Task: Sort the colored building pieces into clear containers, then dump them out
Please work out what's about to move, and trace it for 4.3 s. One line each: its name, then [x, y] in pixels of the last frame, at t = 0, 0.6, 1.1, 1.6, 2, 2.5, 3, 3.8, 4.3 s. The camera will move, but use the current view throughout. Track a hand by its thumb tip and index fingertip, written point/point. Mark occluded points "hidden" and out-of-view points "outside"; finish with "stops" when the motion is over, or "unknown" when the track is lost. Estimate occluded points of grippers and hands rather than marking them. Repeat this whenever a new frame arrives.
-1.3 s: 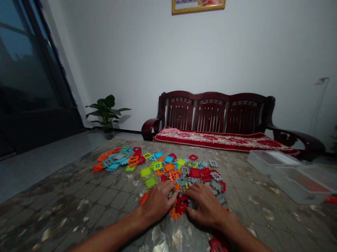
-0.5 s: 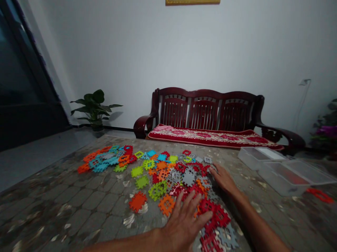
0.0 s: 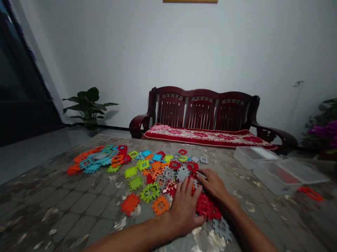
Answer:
left hand: [208, 220]/[200, 186] [195, 192]/[199, 179] [162, 159]/[164, 155] [144, 152]/[144, 152] [132, 151]/[128, 148] [137, 161]/[141, 157] [141, 168]/[139, 156] [166, 149]/[164, 148] [171, 151]/[169, 149]
right hand: [198, 175]/[196, 171] [197, 163]/[196, 173] [205, 162]/[202, 163] [208, 163]/[203, 166] [207, 164]/[202, 166] [205, 164]/[202, 165] [206, 164]/[202, 166] [208, 163]/[206, 161] [202, 164]/[200, 167]

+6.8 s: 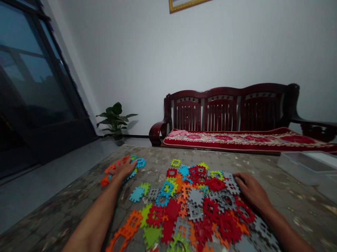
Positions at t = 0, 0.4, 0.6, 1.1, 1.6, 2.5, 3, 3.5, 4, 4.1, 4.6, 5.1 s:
pile of multicolored building pieces: [196, 209] [196, 209] [196, 209] [190, 208] [188, 203] [191, 207] [192, 208] [197, 204] [197, 205] [196, 206] [200, 214] [193, 210]
bunch of orange and blue building pieces: [121, 169] [126, 175] [127, 182] [134, 187] [133, 188] stops
left hand: [137, 159]/[132, 159] [136, 161]/[137, 162] [126, 158]/[124, 158] [133, 166]/[137, 169] unknown

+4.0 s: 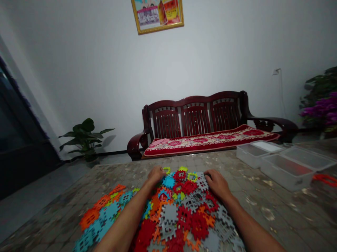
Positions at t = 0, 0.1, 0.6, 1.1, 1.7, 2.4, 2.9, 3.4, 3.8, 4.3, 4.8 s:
pile of multicolored building pieces: [178, 211] [177, 213] [179, 220] [173, 218] [173, 208] [170, 210] [173, 210] [176, 208] [178, 208] [175, 209] [175, 210]
bunch of orange and blue building pieces: [103, 216] [103, 216] [103, 216] [103, 216] [103, 216] [115, 212] [122, 211] hidden hidden hidden hidden

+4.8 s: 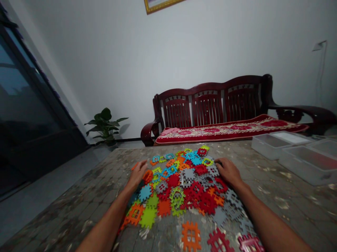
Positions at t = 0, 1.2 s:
left hand: [148, 164]/[148, 162] [153, 178]/[154, 174]

